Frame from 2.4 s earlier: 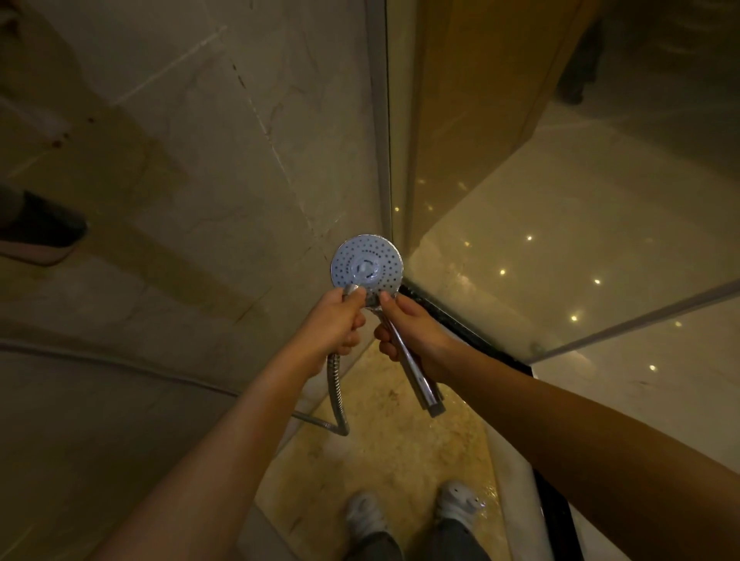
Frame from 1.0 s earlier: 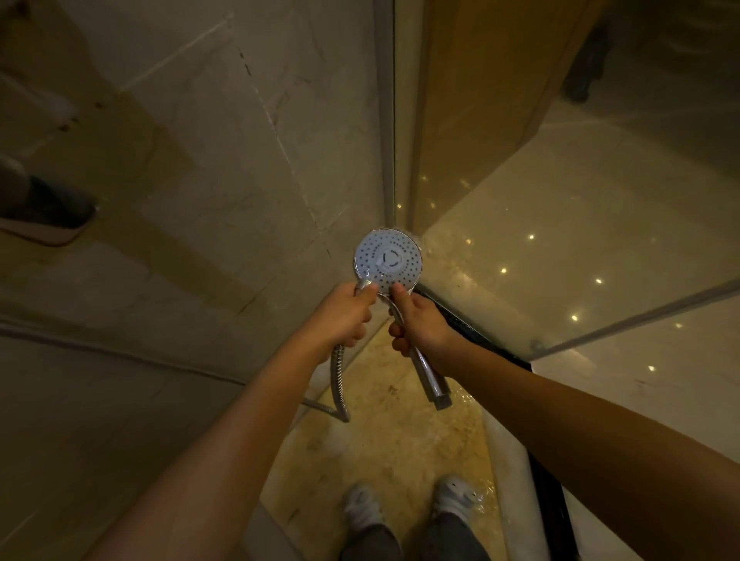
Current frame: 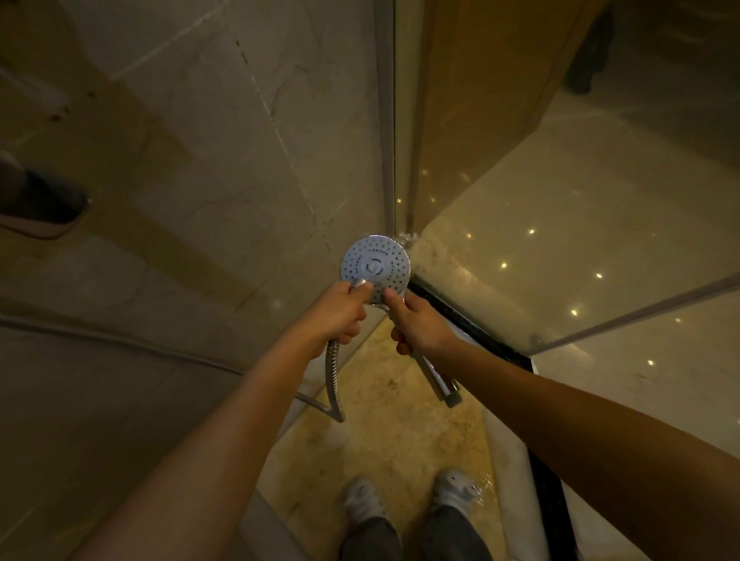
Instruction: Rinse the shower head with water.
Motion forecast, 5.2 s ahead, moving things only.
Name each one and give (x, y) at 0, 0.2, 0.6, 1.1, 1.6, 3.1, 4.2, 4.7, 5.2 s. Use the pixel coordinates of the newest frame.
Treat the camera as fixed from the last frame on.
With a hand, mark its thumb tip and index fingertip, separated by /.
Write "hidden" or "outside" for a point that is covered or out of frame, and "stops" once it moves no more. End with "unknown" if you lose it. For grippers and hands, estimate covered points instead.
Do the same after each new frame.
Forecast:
chrome handheld shower head: (385, 307) (387, 301) (380, 296) (355, 296) (368, 267) (563, 179) outside hidden hidden
flexible metal shower hose: (312, 403) (305, 405) (236, 383) (161, 401) (192, 382) (280, 421) outside outside outside
chrome faucet lever: (40, 204) (40, 204) (40, 204) (22, 173) outside stops
left hand: (370, 281)/(376, 295) (358, 284)/(358, 303) (286, 262)/(275, 284) (226, 200)/(217, 229) (263, 225)/(253, 251) (464, 339)/(451, 369) (623, 386)/(615, 451) (597, 395)/(610, 413) (613, 398)/(592, 406)
right hand: (384, 286)/(379, 299) (385, 281)/(380, 295) (370, 272)/(366, 290) (348, 275)/(341, 296) (364, 265)/(368, 265) (514, 227)/(515, 184) outside unknown

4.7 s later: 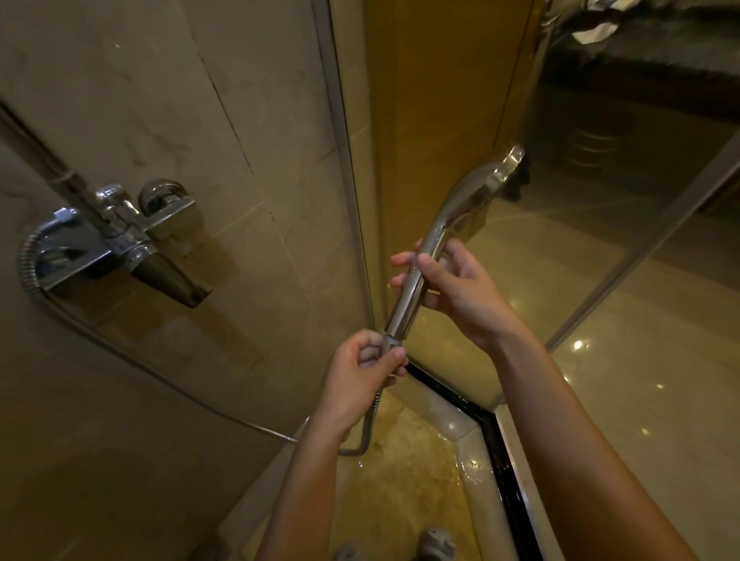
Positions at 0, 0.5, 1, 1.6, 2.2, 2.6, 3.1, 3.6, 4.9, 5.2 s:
chrome handheld shower head: (439, 232) (444, 227) (446, 234) (429, 220) (431, 218) (427, 213) (417, 229) (413, 226) (416, 225) (409, 222)
flexible metal shower hose: (254, 426) (252, 414) (251, 441) (253, 428) (244, 454) (249, 430) (242, 440) (248, 445) (240, 439) (236, 429)
left hand: (401, 352)/(400, 354) (402, 350)/(387, 347) (402, 363)/(409, 360) (416, 363)/(409, 345) (406, 361)/(400, 346) (410, 356)/(404, 339) (404, 362)/(394, 346) (417, 367)/(414, 354) (397, 361)/(390, 343) (399, 358)/(391, 341)
right hand: (415, 256)/(415, 245) (399, 254)/(413, 244) (414, 292)/(407, 261) (386, 265)/(397, 266) (415, 283)/(395, 245) (377, 265)/(397, 254) (398, 292)/(385, 261) (384, 281)/(380, 261) (392, 287)/(393, 254) (371, 279)/(386, 255)

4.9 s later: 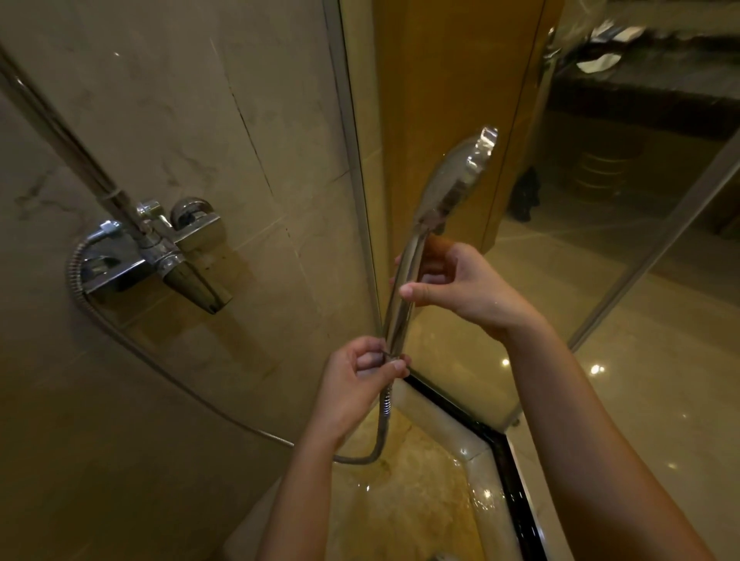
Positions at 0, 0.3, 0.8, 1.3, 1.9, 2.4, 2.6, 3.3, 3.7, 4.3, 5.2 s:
chrome handheld shower head: (419, 236) (413, 233) (416, 234) (415, 236) (436, 239) (436, 230) (411, 230) (412, 238) (406, 244) (408, 229) (373, 244)
flexible metal shower hose: (254, 430) (251, 420) (253, 438) (251, 435) (253, 444) (254, 438) (249, 434) (244, 443) (243, 443) (239, 450) (242, 438)
left hand: (402, 363)/(395, 346) (403, 360)/(396, 344) (407, 369)/(403, 349) (408, 373)/(407, 352) (408, 366)/(402, 350) (417, 363)/(411, 344) (409, 366)/(403, 348) (402, 367)/(394, 353) (397, 369)/(388, 353) (386, 358)/(395, 369) (369, 359)/(376, 341)
right hand: (396, 291)/(398, 262) (377, 284)/(392, 264) (390, 300)/(385, 269) (403, 316)/(391, 282) (413, 307)/(392, 276) (373, 288)/(400, 290) (390, 306)/(376, 280) (369, 307)/(379, 270) (389, 317)/(378, 286) (387, 300)/(371, 271) (343, 338)/(354, 334)

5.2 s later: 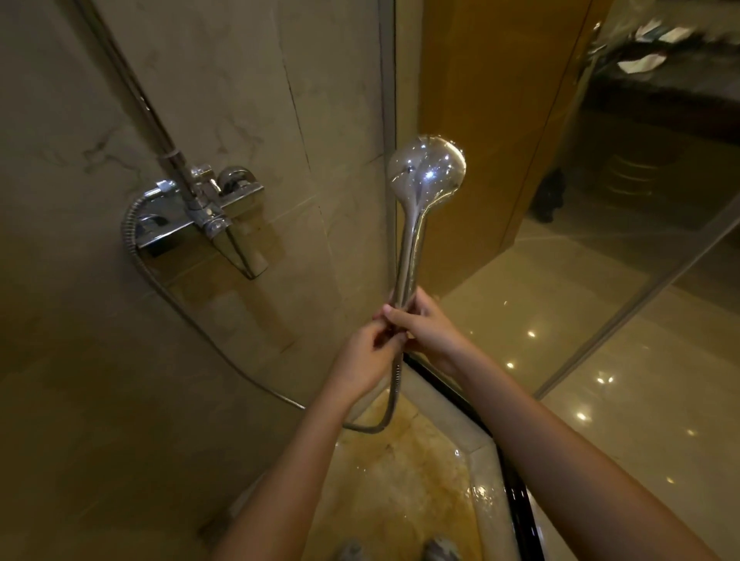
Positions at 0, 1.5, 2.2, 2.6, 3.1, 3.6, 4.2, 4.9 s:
chrome handheld shower head: (414, 222) (377, 314) (379, 316) (382, 317) (385, 321) (394, 319) (390, 318) (384, 319)
flexible metal shower hose: (277, 396) (306, 400) (307, 391) (306, 402) (310, 398) stops
left hand: (402, 332)/(408, 317) (243, 239)/(248, 250) (242, 240)/(249, 251) (242, 240)/(249, 252) stops
right hand: (378, 311)/(387, 308) (395, 354)/(399, 357) (399, 356)/(405, 360) (402, 358)/(404, 360) (406, 359)/(408, 359) (415, 358)/(421, 363) (414, 352)/(417, 353) (409, 351)/(411, 350)

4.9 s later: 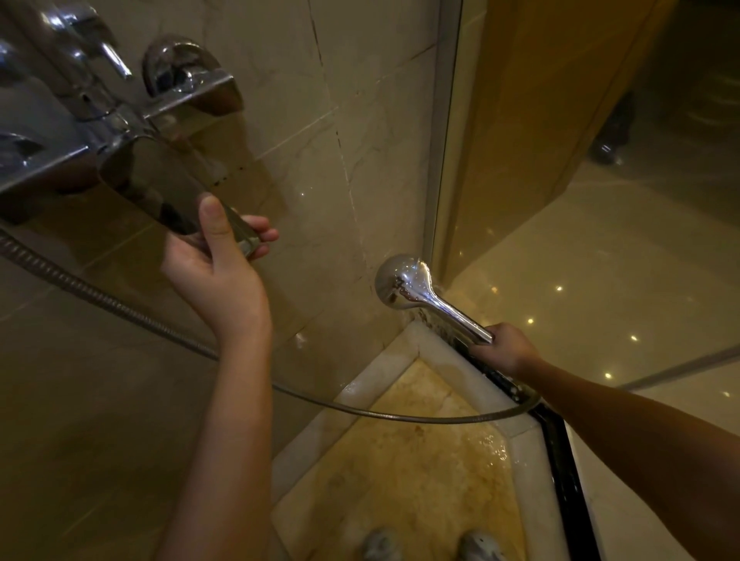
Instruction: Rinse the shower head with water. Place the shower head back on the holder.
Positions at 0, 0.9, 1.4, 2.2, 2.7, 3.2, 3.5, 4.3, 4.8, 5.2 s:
chrome handheld shower head: (431, 302) (425, 306) (423, 312) (445, 257) (422, 173) outside outside hidden hidden hidden
flexible metal shower hose: (330, 405) (325, 400) (322, 409) (333, 418) (344, 478) outside (312, 529) outside hidden hidden
chrome faucet lever: (173, 194) (174, 194) (180, 200) (177, 201) (178, 194) (183, 207) (188, 212) outside hidden hidden
left hand: (197, 198)/(220, 207) (202, 206)/(226, 212) (208, 207)/(232, 220) (220, 217)/(238, 227) (238, 219)/(245, 232) (192, 219)/(211, 240) (189, 218)/(206, 243) unknown
right hand: (468, 347)/(471, 347) (464, 352)/(468, 351) (464, 361)/(468, 360) (485, 313)/(479, 339) (443, 308)/(449, 280) (356, 218)/(385, 187) (319, 175)/(332, 137) unknown

